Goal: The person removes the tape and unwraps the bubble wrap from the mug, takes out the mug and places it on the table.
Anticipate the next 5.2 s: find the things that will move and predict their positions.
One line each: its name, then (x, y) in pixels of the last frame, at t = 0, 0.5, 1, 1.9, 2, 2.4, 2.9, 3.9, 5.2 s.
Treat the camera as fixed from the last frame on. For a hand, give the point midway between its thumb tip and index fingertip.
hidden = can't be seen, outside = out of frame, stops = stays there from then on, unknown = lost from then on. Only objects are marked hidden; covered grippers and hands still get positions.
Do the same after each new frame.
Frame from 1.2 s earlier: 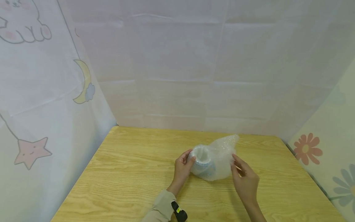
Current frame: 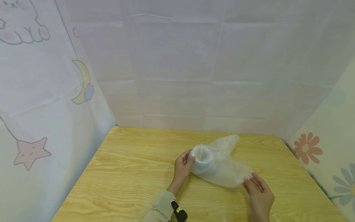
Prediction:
right hand: (253, 176) (252, 179) (252, 181) (257, 177) (257, 176) (255, 170) (240, 163) (216, 162) (212, 165)

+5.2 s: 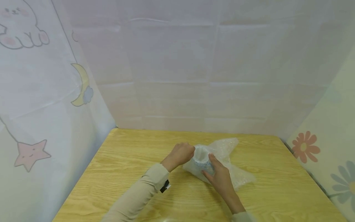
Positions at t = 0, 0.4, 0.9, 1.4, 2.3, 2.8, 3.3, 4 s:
clear bubble wrap sheet: (216, 158) (216, 158) (217, 158) (216, 158) (216, 158) (216, 157) (208, 163) (209, 166)
right hand: (210, 165) (211, 165) (211, 165) (211, 164) (210, 165) (210, 165) (211, 162) (215, 155)

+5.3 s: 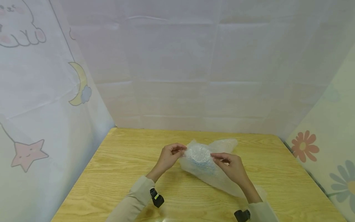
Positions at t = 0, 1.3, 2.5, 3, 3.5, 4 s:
clear bubble wrap sheet: (207, 166) (206, 167) (210, 179) (209, 181) (206, 183) (202, 184)
left hand: (189, 151) (186, 163) (177, 189) (174, 194) (178, 195) (178, 202)
right hand: (217, 159) (212, 177) (205, 205) (202, 212) (204, 209) (205, 207)

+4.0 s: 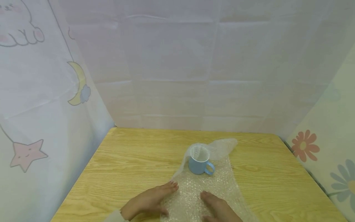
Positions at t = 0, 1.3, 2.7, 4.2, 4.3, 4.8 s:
left hand: (177, 202) (180, 206) (186, 161) (194, 155) stops
right hand: (205, 207) (206, 199) (215, 167) (212, 167) stops

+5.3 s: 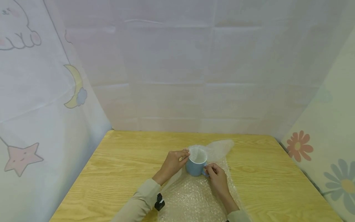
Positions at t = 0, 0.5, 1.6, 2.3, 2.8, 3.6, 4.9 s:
left hand: (193, 157) (193, 153) (190, 151) (191, 154) (190, 155) (189, 155) (180, 144)
right hand: (209, 168) (209, 169) (210, 168) (216, 160) (215, 159) (215, 156) (218, 141)

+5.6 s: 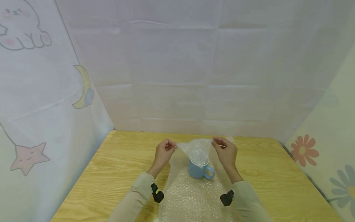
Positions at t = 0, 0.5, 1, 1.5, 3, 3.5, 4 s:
left hand: (179, 148) (180, 146) (180, 145) (184, 151) (179, 156) stops
right hand: (217, 141) (216, 141) (214, 139) (212, 143) (212, 157) (213, 158) (215, 152)

